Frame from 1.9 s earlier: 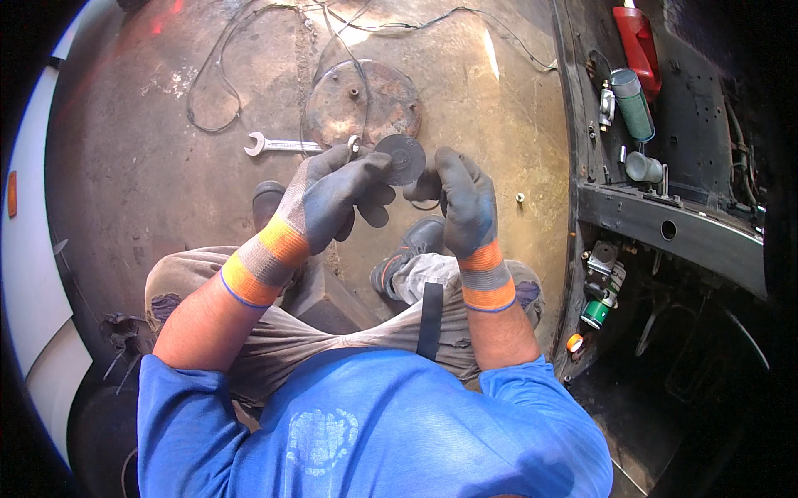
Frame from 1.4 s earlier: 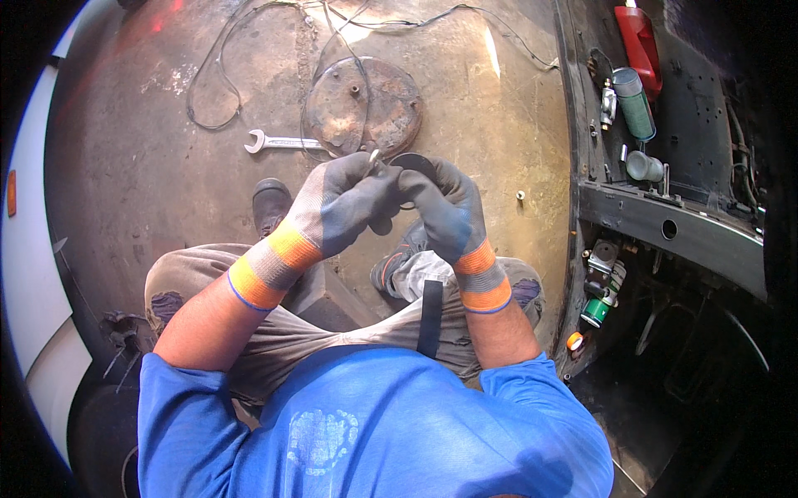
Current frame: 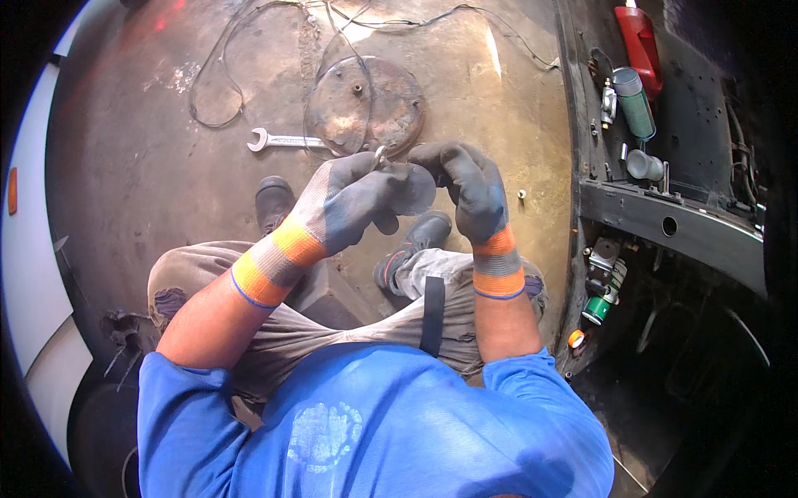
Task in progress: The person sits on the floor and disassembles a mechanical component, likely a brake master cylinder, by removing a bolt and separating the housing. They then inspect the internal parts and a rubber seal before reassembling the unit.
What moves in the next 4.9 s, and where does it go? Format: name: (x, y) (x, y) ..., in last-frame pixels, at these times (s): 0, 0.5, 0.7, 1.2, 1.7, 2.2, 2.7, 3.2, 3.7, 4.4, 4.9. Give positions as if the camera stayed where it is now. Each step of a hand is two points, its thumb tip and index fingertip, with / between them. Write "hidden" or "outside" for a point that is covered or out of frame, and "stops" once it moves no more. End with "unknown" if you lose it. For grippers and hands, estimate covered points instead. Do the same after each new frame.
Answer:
round black rubber diaphragm seal: (413, 189) (409, 194) (408, 196) (407, 188) (407, 180) (406, 170) (410, 169) (381, 179) (416, 177) (418, 174) (419, 169)
small combination wrench: (379, 158) (407, 196) (393, 173) (381, 157) (398, 183) (362, 139) (377, 144) (363, 145) (363, 133) (370, 141) (372, 137)
left hand: (399, 172)/(402, 185) (396, 204)/(392, 200) (399, 191)/(396, 193) (395, 175)/(405, 184) (406, 196)/(402, 198) (383, 154)/(393, 162) (395, 156)/(393, 133) (369, 168)/(381, 169) (380, 161)/(393, 164) (393, 150)/(400, 176) (390, 147)/(398, 174)
right hand: (452, 151)/(420, 155) (415, 182)/(400, 182) (420, 176)/(400, 181) (426, 181)/(404, 179) (420, 184)/(402, 183) (432, 169)/(401, 162) (417, 165)/(404, 153) (394, 189)/(389, 179) (438, 166)/(413, 160) (448, 164)/(413, 159) (452, 161)/(415, 164)

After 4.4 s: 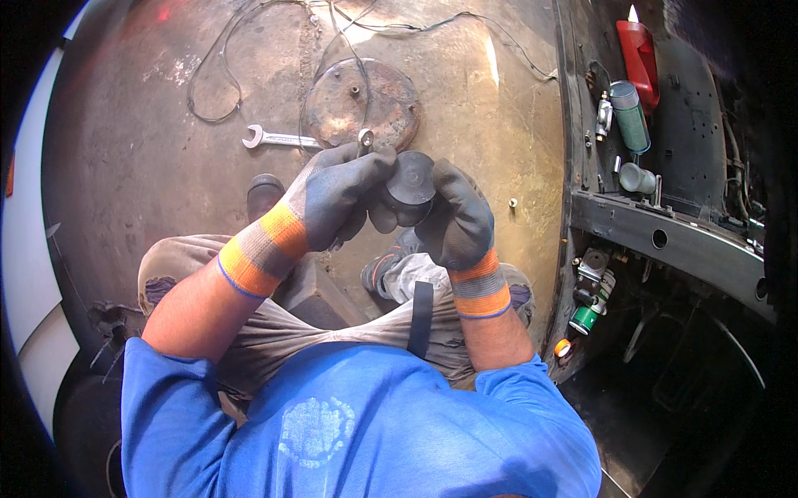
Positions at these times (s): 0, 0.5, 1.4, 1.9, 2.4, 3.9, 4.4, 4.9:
round black rubber diaphragm seal: (410, 178) (412, 174) (399, 177) (416, 165) (411, 159) (409, 183) (408, 176) (397, 172)
small combination wrench: (364, 143) (366, 140) (360, 136) (377, 151) (379, 153) (366, 154) (365, 148) (379, 151)
left hand: (386, 153)/(392, 179) (384, 150)/(390, 177) (378, 140)/(385, 170) (396, 174)/(404, 179) (404, 163)/(406, 173) (393, 164)/(406, 197) (384, 159)/(397, 187) (387, 176)/(399, 178)
right hand: (440, 169)/(405, 164) (444, 167)/(407, 169) (419, 175)/(404, 186) (429, 170)/(412, 180) (424, 167)/(406, 174) (429, 177)/(388, 180) (429, 177)/(408, 184) (400, 190)/(387, 190)

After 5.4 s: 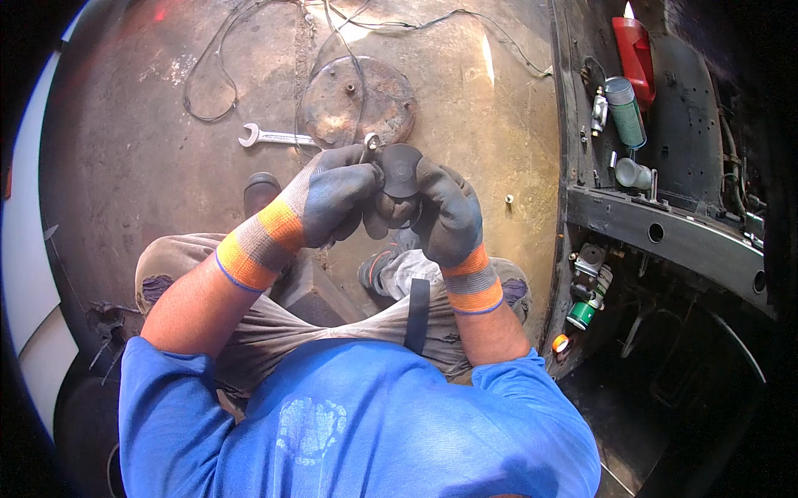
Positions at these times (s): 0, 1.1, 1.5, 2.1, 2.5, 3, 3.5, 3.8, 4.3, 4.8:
round black rubber diaphragm seal: (399, 171) (407, 166) (408, 166) (392, 166) (395, 174) (400, 176) (403, 179) (444, 188) (427, 328) (429, 339)
small combination wrench: (370, 146) (370, 144) (370, 146) (355, 137) (357, 142) (368, 152) (372, 148) (396, 144) (391, 297) (396, 307)
left hand: (371, 179)/(385, 187) (381, 152)/(389, 184) (381, 152)/(394, 186) (375, 140)/(385, 159) (375, 146)/(392, 176) (381, 154)/(393, 190) (394, 151)/(396, 180) (428, 169)/(426, 182) (405, 307)/(417, 325) (413, 317)/(423, 339)
right hand: (429, 162)/(397, 177) (436, 160)/(396, 167) (440, 162)/(390, 167) (419, 167)/(395, 175) (418, 173)/(396, 180) (416, 172)/(389, 190) (427, 174)/(405, 186) (466, 200)/(443, 205) (453, 326)/(419, 336) (447, 339)/(429, 347)

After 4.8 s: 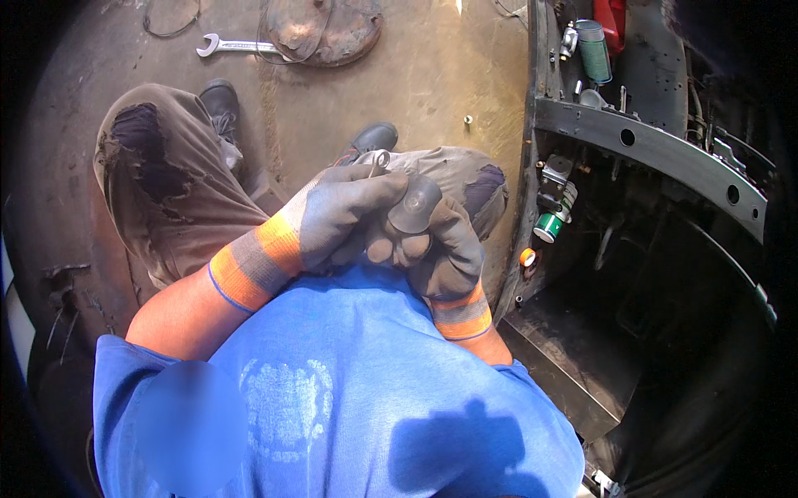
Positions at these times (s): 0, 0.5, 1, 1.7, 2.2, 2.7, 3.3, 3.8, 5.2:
round black rubber diaphragm seal: (415, 204) (414, 195) (411, 191) (409, 195) (410, 192) (407, 199) (400, 199) (344, 168) (389, 13)
small combination wrench: (378, 164) (376, 163) (374, 160) (377, 162) (371, 154) (374, 156) (367, 156) (327, 132) outside
left hand: (400, 171)/(409, 205) (395, 174)/(402, 201) (395, 170)/(400, 199) (401, 176)/(412, 198) (389, 165)/(401, 185) (383, 179)/(392, 203) (378, 183)/(394, 193) (354, 134)/(344, 160) (383, 1)/(379, 18)
right hand: (433, 208)/(414, 216) (439, 196)/(414, 205) (439, 190)/(409, 199) (436, 196)/(413, 208) (434, 193)/(414, 197) (427, 191)/(407, 204) (423, 201)/(409, 203) (353, 168)/(343, 175) (405, 2)/outside

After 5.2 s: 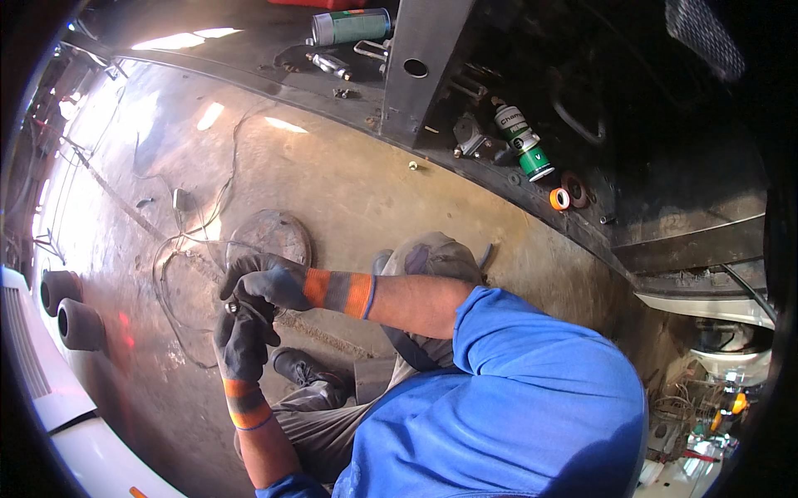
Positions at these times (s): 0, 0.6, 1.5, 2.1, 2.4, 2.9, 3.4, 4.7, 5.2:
round black rubber diaphragm seal: (249, 296) (233, 295) (311, 72) (308, 87) stops
small combination wrench: (232, 308) (213, 310) (196, 328) (207, 323) (199, 323) (244, 289) (317, 134) (356, 110) (356, 110)
left hand: (237, 308)/(254, 298) (224, 301)/(237, 302) (212, 313)/(215, 309) (221, 312)/(226, 306) (208, 306)/(222, 285) (219, 302)/(237, 309) (287, 173)/(297, 163) (255, 333)/(252, 339) (254, 330)/(251, 328)
right hand: (241, 292)/(225, 296) (243, 297)/(243, 299) (315, 70)/(320, 68) (320, 93)/(315, 78) (255, 321)/(244, 299) (269, 286)/(264, 276) (237, 197)/(247, 203) (273, 159)/(281, 177) (471, 211)/(469, 210)

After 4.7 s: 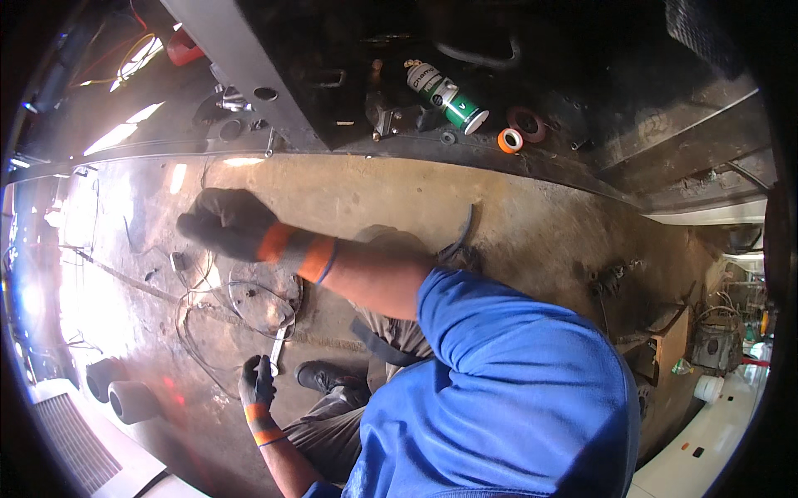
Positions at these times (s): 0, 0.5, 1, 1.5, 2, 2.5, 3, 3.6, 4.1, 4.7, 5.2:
square metal valve housing with fittings: (383, 115) (383, 115) (383, 115) (383, 115) (382, 108) (387, 110) (388, 109) (349, 229) (264, 363) (276, 346) (279, 344)
left hand: (263, 358)/(265, 363) (260, 356)/(261, 354) (259, 359)/(260, 359) (259, 356)/(256, 353) (258, 358)/(254, 356) (260, 357)/(256, 354) (256, 359)/(253, 357) (251, 355)/(259, 359) (243, 352)/(252, 333) (267, 341)/(289, 338) (268, 338)/(293, 337)
right hand: (196, 224)/(212, 232) (417, 187)/(417, 186) (437, 165)/(440, 166) (389, 123)/(406, 95) (393, 125)/(400, 89) (397, 125)/(401, 82) (404, 126)/(404, 82) (370, 242)/(360, 177) (303, 363)/(268, 327) (303, 355)/(284, 318) (306, 350)/(286, 315)

